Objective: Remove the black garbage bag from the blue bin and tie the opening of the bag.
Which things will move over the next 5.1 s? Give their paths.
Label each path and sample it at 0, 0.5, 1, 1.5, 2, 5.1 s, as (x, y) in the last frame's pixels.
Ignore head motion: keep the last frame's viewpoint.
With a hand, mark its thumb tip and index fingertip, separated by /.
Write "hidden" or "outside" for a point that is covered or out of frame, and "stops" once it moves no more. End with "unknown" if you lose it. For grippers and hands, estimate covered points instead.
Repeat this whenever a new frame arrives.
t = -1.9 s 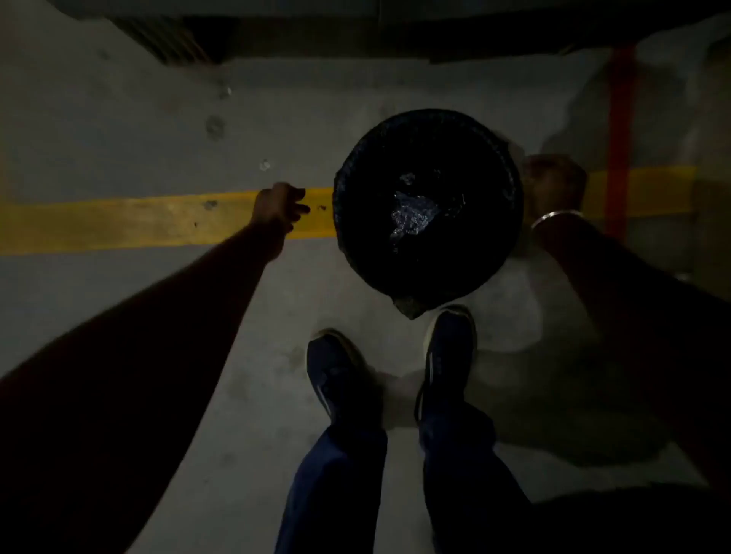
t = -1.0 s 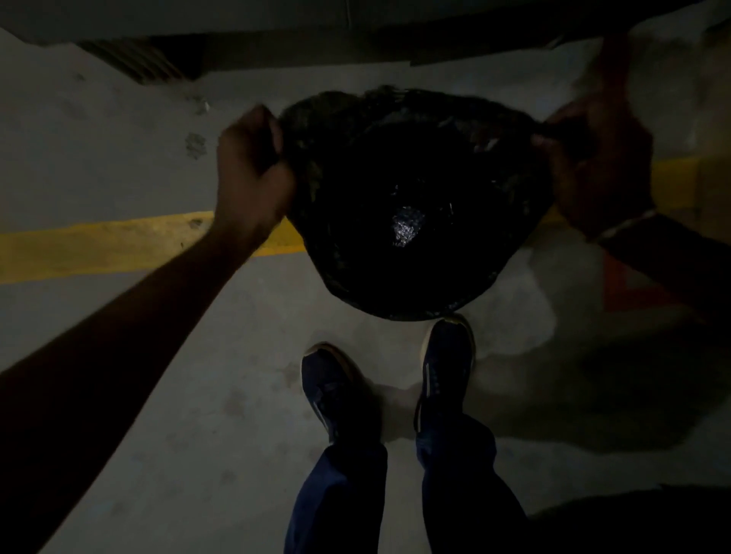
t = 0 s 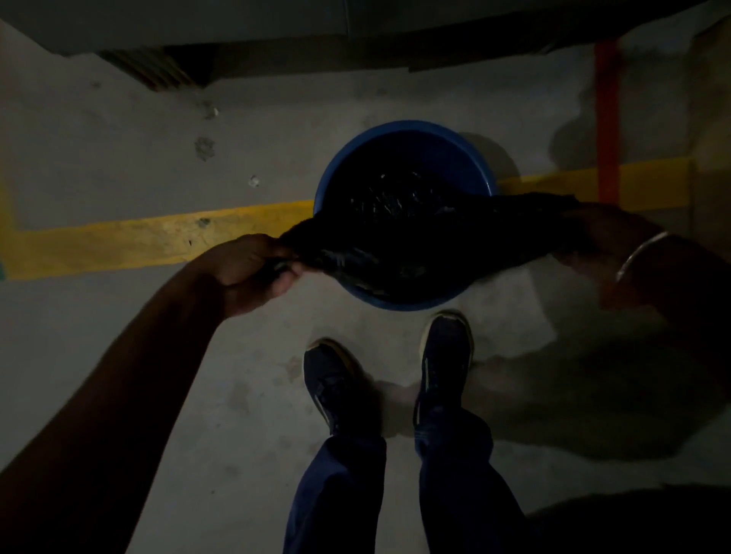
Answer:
filled black garbage bag: (417, 240) (388, 227) (389, 206) (409, 207) (418, 209) (408, 209)
left hand: (297, 257)/(315, 244) (266, 197)/(281, 187) (374, 187)/(381, 167) (399, 184)/(403, 170) (423, 184)/(429, 171) (455, 244)/(416, 227)
right hand: (527, 224)/(518, 214) (384, 227)/(383, 199) (402, 224)/(409, 196) (453, 204)/(459, 187) (468, 196)/(451, 186) (439, 160)/(419, 159)

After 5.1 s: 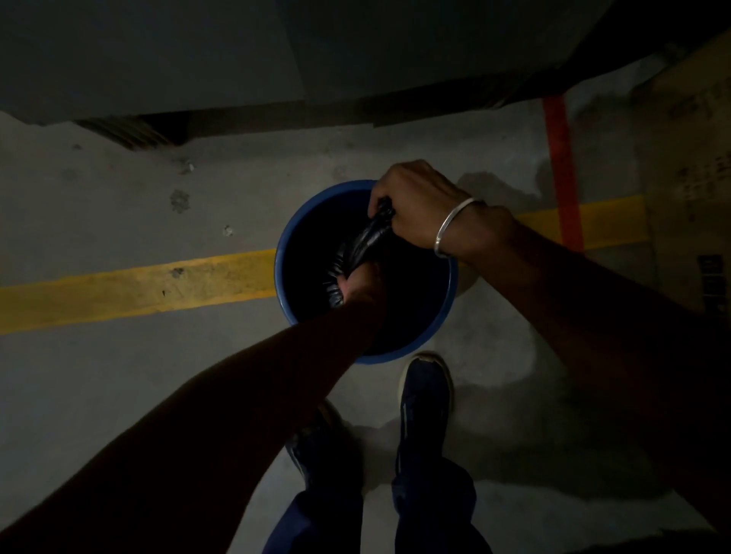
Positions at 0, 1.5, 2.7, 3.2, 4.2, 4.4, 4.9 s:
filled black garbage bag: (371, 257) (374, 264) (381, 271) (379, 265) (366, 289) (357, 295) (356, 296)
left hand: (414, 292)/(383, 273) (340, 286)/(361, 256) (356, 271)/(370, 253) (352, 280)/(363, 249) (376, 257)/(377, 258) (365, 273)/(367, 263) (346, 228)/(361, 247)
right hand: (391, 215)/(373, 214) (397, 230)/(384, 216) (395, 230)/(386, 216) (384, 219)/(382, 206) (386, 242)/(383, 234) (382, 266)/(379, 256) (353, 273)/(363, 291)

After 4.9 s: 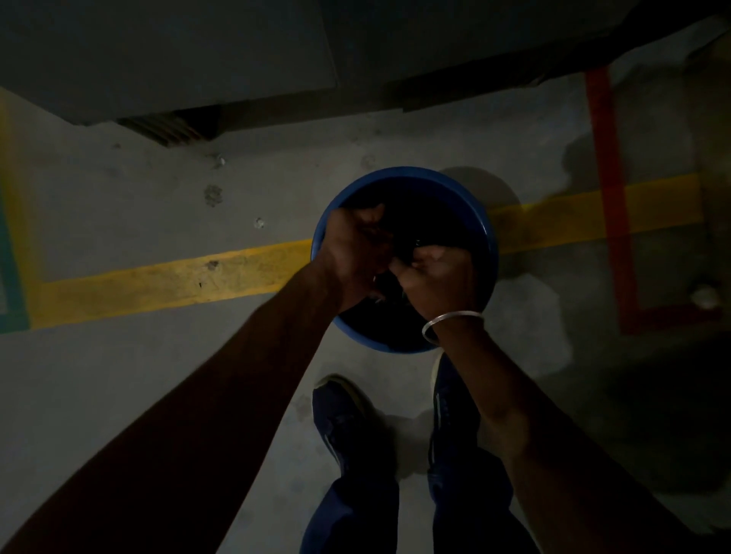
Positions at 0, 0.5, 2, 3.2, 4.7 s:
filled black garbage bag: (394, 286) (397, 289) (385, 280) (156, 306) (158, 287)
left hand: (384, 216)/(397, 236) (396, 258)/(400, 246) (379, 249)/(388, 239) (176, 325)/(135, 298) (188, 323)/(135, 296)
right hand: (391, 262)/(402, 280) (412, 255)/(433, 236) (391, 264)/(397, 253) (166, 309)/(153, 291) (191, 305)/(199, 250)

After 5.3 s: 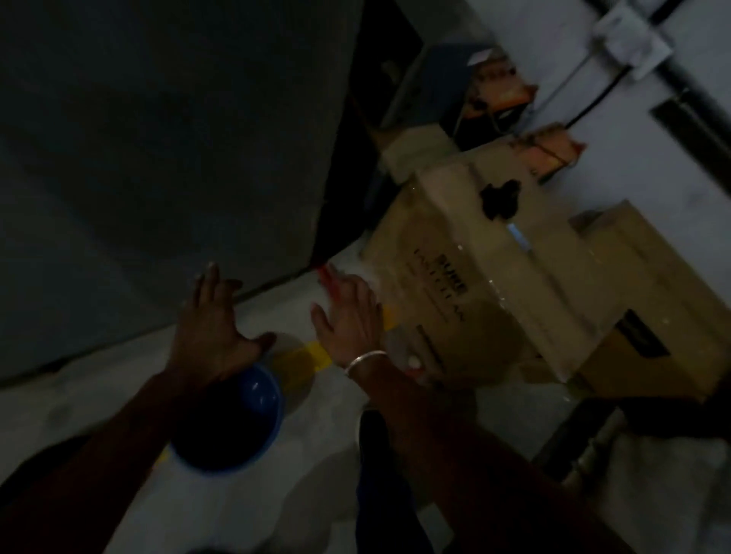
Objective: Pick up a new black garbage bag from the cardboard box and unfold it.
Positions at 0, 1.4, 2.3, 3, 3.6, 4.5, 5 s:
empty black garbage bag: (500, 200) (563, 184) outside outside outside outside outside
small bundle of black garbage bags: (500, 200) (559, 181) outside outside outside outside (695, 41)
left hand: (276, 336)/(240, 277) (529, 190)/(519, 191) (680, 139)/(676, 134) (726, 121)/(716, 111) (698, 103)/(695, 95) (665, 26)/(661, 15) (633, 61)/(627, 66)
right hand: (313, 307)/(333, 277) (529, 203)/(522, 197) (695, 94)/(693, 88) (726, 86)/outside outside (631, 196)/(653, 194) outside

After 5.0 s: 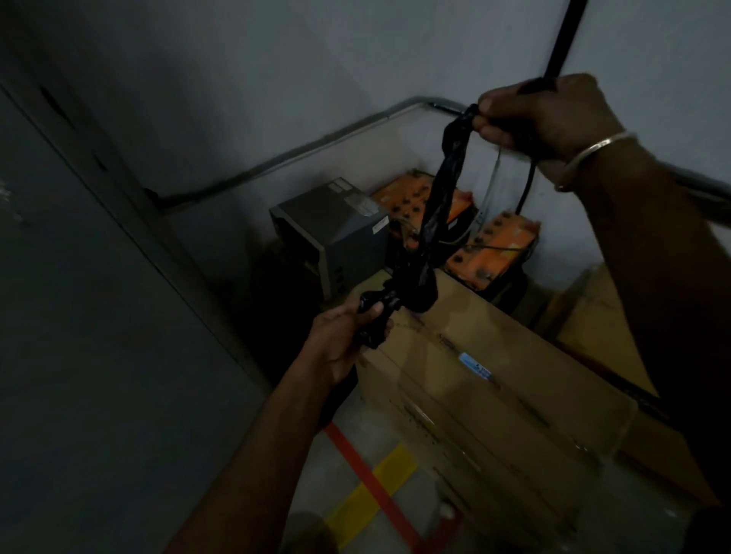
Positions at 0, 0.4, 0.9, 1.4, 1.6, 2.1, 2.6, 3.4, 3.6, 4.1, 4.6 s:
empty black garbage bag: (443, 188) (479, 199) (442, 273) (416, 288) (373, 347) outside hidden outside outside outside outside
small bundle of black garbage bags: (408, 292) (435, 311) (454, 340) (459, 348) stops
left hand: (380, 309)/(385, 306) (412, 325)/(415, 324) (448, 351)/(440, 346) (420, 288)/(407, 285) (369, 337)/(359, 323) outside unknown
right hand: (482, 109)/(480, 108) (502, 138)/(500, 132) (455, 244)/(456, 243) (408, 280)/(413, 276) (363, 310)/(373, 322) outside unknown

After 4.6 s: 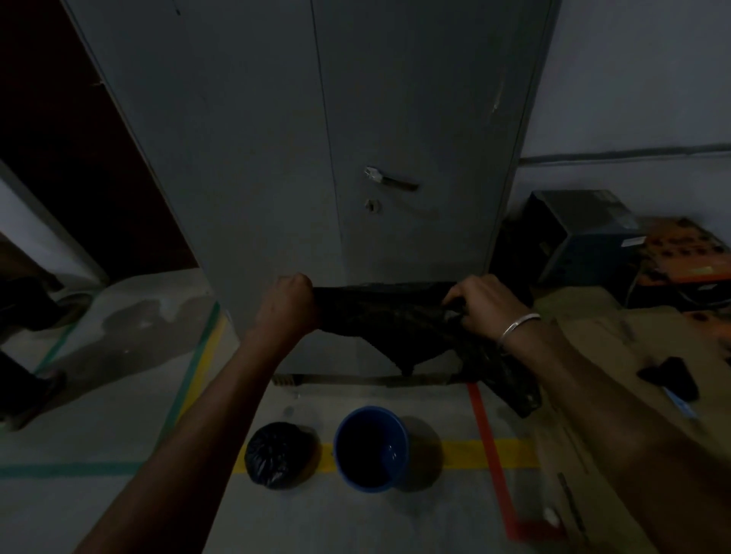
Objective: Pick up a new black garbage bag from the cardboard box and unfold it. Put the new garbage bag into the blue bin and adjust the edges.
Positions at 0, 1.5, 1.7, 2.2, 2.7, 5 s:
empty black garbage bag: (405, 326) (374, 399) (366, 415) (358, 420) (362, 435) (369, 440)
left hand: (319, 306)/(306, 303) (297, 420)/(282, 404) (300, 420)/(283, 408) (316, 433)/(305, 416) (338, 444)/(323, 435) (335, 461)/(332, 453)
right hand: (460, 320)/(445, 307) (470, 394)/(457, 366) (453, 414)/(442, 386) (411, 425)/(405, 390) (395, 438)/(401, 413) (418, 454)/(425, 450)

